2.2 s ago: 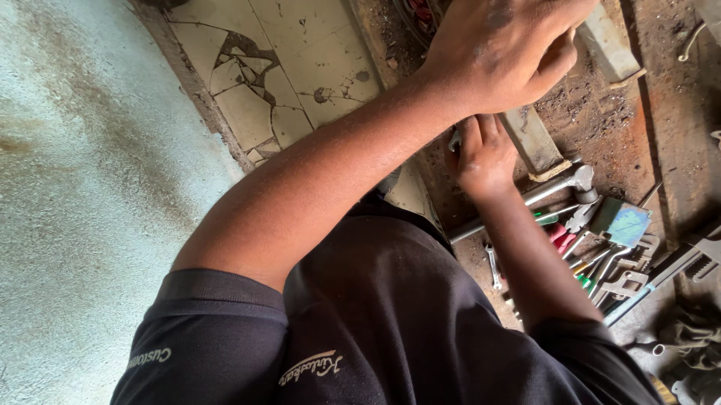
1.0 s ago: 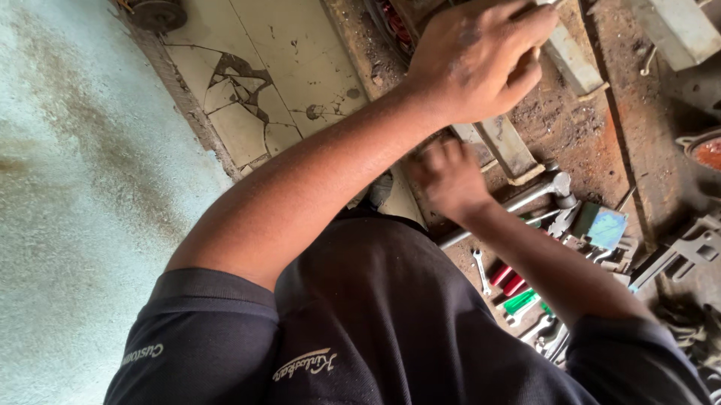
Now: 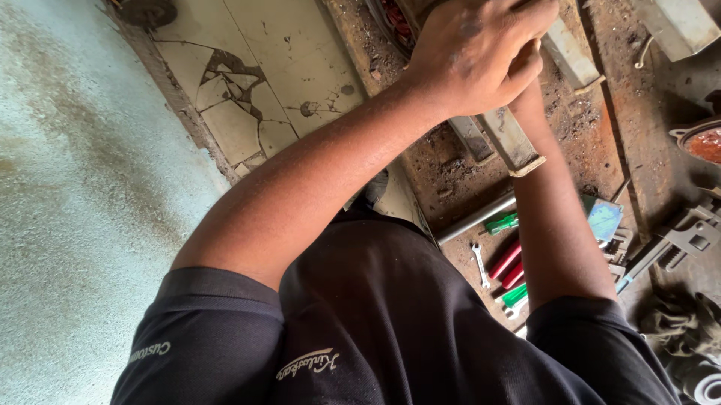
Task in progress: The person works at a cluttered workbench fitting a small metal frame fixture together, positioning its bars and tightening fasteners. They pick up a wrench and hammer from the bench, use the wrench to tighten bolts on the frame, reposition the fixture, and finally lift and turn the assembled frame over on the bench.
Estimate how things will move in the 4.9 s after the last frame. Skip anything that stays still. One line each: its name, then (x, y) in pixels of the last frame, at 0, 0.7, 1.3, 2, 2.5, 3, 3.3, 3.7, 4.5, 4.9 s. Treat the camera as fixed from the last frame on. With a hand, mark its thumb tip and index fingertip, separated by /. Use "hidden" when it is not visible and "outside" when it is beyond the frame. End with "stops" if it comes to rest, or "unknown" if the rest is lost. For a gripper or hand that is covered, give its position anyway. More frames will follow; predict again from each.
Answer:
grey four-legged metal stand: (527, 68) (528, 67) (533, 64) (530, 63) (529, 59) (532, 66) (533, 71) (531, 69) (513, 75) (513, 87)
small steel spanner: hidden hidden hidden hidden (463, 154) hidden hidden hidden (510, 80) (476, 123)
left hand: (540, 47)/outside (542, 50)/outside (541, 43)/(550, 0) (537, 45)/(546, 6) (540, 50)/(549, 4) (541, 44)/(547, 9) (540, 45)/(544, 8) (543, 62)/(529, 44) (500, 58)/(502, 43) (503, 58)/(512, 41)
right hand: (507, 45)/(497, 23) (480, 100)/(473, 75) (433, 137)/(436, 122) (421, 154)/(428, 143) (456, 151)/(446, 142) (524, 53)/(511, 31) (515, 19)/(494, 4) (514, 29)/(492, 23) (475, 81)/(482, 68) (457, 97)/(466, 90)

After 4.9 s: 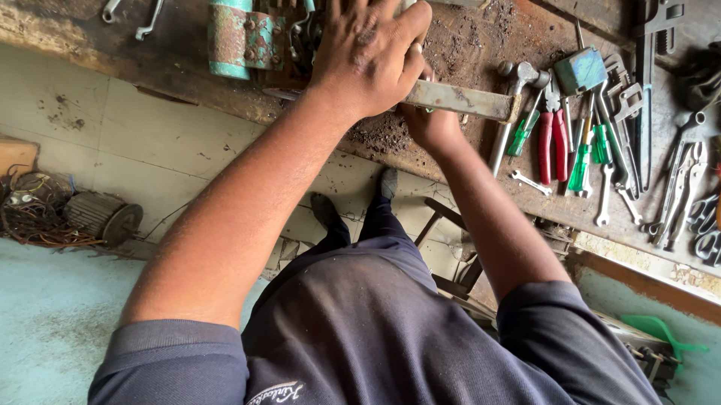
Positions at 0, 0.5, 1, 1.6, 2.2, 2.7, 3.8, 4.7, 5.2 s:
grey four-legged metal stand: (439, 56) (433, 52) (434, 54) (432, 71) (432, 72) stops
small steel spanner: (429, 93) (436, 154) (459, 60) (417, 51) (455, 119) hidden hidden hidden hidden
left hand: (412, 44)/(409, 29) (409, 45)/(401, 38) (401, 46)/(395, 40) (401, 37)/(401, 45) (407, 38)/(401, 48) (404, 38)/(399, 46) (409, 37)/(403, 43) stops
right hand: (399, 91)/(400, 80) (411, 128)/(414, 117) (432, 69)/(420, 66) (397, 70)/(394, 72) (427, 108)/(420, 108) (393, 46)/(389, 49) (391, 52)/(385, 46) (445, 85)/(437, 89) (400, 56)/(395, 55)

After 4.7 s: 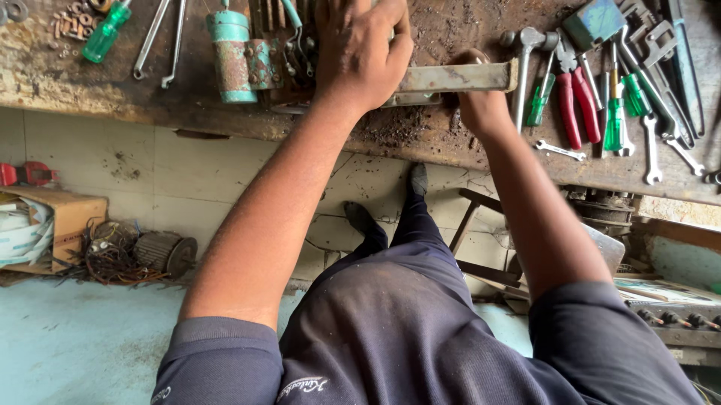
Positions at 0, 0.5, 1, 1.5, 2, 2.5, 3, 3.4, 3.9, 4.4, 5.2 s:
grey four-legged metal stand: (430, 58) (431, 63) (430, 59) (411, 5) stops
small steel spanner: hidden hidden (472, 121) hidden hidden hidden hidden (428, 97) (423, 89) (424, 82) (426, 83)
left hand: (402, 25)/(394, 37) (401, 30)/(396, 36) (403, 30)/(394, 42) (404, 51)/(405, 19) (394, 129)/(372, 103) (403, 122)/(363, 100) (411, 123)/(369, 99) (412, 124)/(372, 99) (412, 123)/(369, 97) (413, 117)/(368, 94) (412, 116)/(369, 93)
right hand: (449, 70)/(442, 75) (400, 51)/(395, 52) (444, 117)/(441, 118) (450, 94)/(460, 93) (409, 100)/(406, 86) (409, 101)/(397, 84) (423, 115)/(413, 90) (421, 101)/(422, 88) (421, 100)/(415, 78) (416, 97)/(415, 71) (417, 96)/(417, 66)

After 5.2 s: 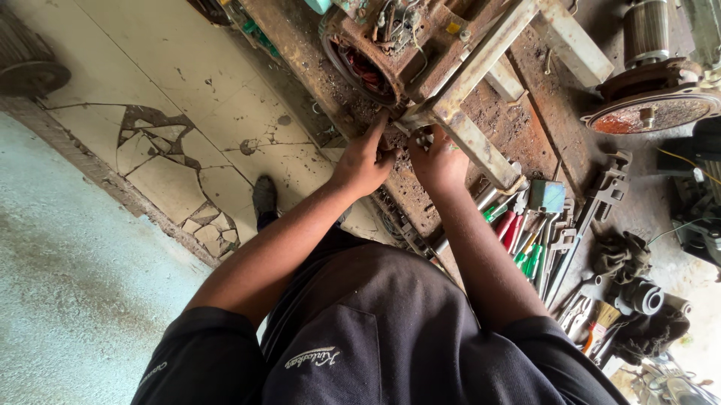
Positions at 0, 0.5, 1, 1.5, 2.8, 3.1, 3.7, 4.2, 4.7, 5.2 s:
small steel spanner: (426, 139) (422, 138) (414, 137) (410, 136) (411, 141) (429, 192) (433, 254) (398, 161) (389, 159) (411, 180)
left hand: (399, 152)/(386, 106) (395, 154)/(382, 107) (388, 155)/(377, 106) (387, 155)/(375, 105) (382, 154)/(369, 101) (384, 151)/(374, 101) (380, 142)/(373, 99) (372, 127)/(366, 95) (364, 121)/(366, 105) (368, 109)/(370, 113)
right hand: (413, 142)/(430, 121) (411, 138)/(425, 122) (404, 138)/(419, 123) (401, 138)/(417, 116) (399, 137)/(407, 118) (422, 195)/(428, 178) (425, 253)/(434, 246) (377, 162)/(416, 133) (369, 159)/(388, 121) (390, 189)/(393, 148)

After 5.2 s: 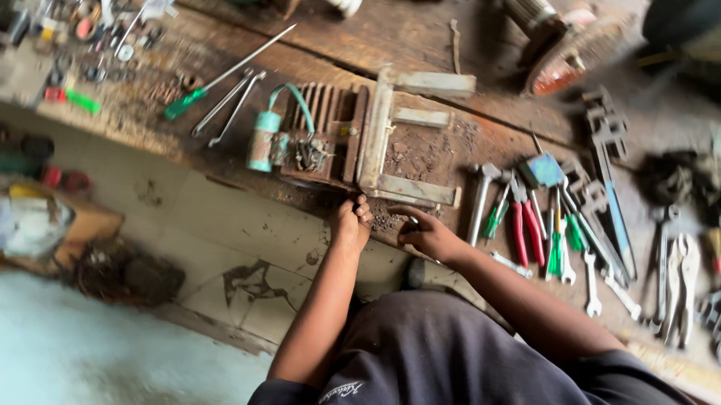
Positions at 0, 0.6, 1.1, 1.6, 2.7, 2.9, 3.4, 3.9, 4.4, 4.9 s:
grey four-legged metal stand: (397, 133) (397, 133) (396, 132) (398, 138) (411, 140) (408, 140) (406, 137) (411, 139) (404, 145) (404, 145)
small steel spanner: (415, 225) (425, 215) (449, 190) (452, 184) (468, 172) (468, 170) (471, 168) (482, 165) (414, 246) (380, 228)
left hand: (356, 191)/(358, 194) (344, 189)/(346, 190) (336, 190)/(340, 192) (336, 185)/(340, 192) (341, 188)/(348, 190) (340, 185)/(348, 186) (345, 184)/(351, 186) (347, 187)/(348, 189) (355, 203)/(352, 193) (358, 218)/(361, 200)
right hand: (401, 241)/(387, 209) (419, 233)/(400, 210) (439, 195)/(431, 197) (437, 195)/(435, 192) (454, 183)/(448, 184) (454, 182)/(448, 182) (459, 178)/(449, 168) (476, 166)/(468, 172) (406, 256)/(396, 217) (365, 228)/(396, 196)

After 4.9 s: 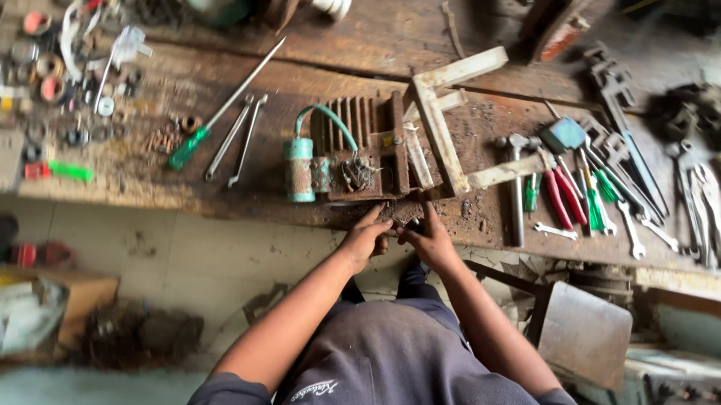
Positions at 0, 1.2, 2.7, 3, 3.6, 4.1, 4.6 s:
small steel spanner: (415, 226) (410, 223) (391, 247) (385, 223) (373, 199) (440, 281) (474, 257)
rusty bolt: hidden (387, 250) hidden hidden hidden (418, 268) (444, 239)
left hand: (390, 221)/(384, 202) (393, 240)/(376, 201) (372, 192)/(364, 164) (353, 193)/(342, 168) (355, 194)/(346, 167) (373, 200)/(377, 168) (392, 210)/(403, 174)
right hand: (401, 230)/(421, 190) (408, 229)/(407, 191) (376, 249)/(376, 241) (371, 228)/(367, 226) (364, 199)/(378, 188) (412, 267)/(419, 268) (436, 255)/(444, 249)

